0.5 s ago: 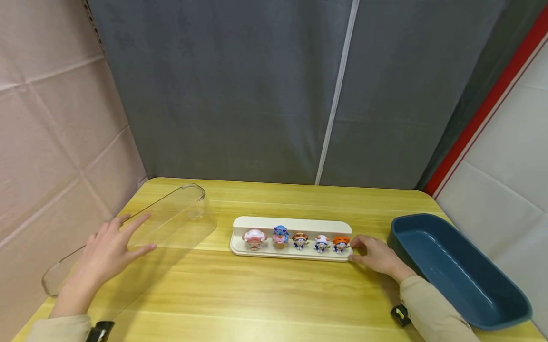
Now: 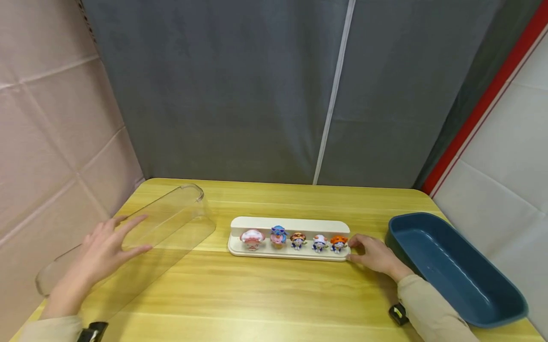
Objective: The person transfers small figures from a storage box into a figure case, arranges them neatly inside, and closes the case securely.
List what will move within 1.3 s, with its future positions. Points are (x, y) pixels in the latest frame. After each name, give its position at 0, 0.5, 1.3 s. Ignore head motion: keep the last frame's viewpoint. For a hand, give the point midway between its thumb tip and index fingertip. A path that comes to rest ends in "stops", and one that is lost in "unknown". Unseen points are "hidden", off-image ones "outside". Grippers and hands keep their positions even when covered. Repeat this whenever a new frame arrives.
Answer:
clear plastic case cover: (133, 249) (126, 228) (162, 180)
left hand: (145, 230) (141, 211) (164, 167)

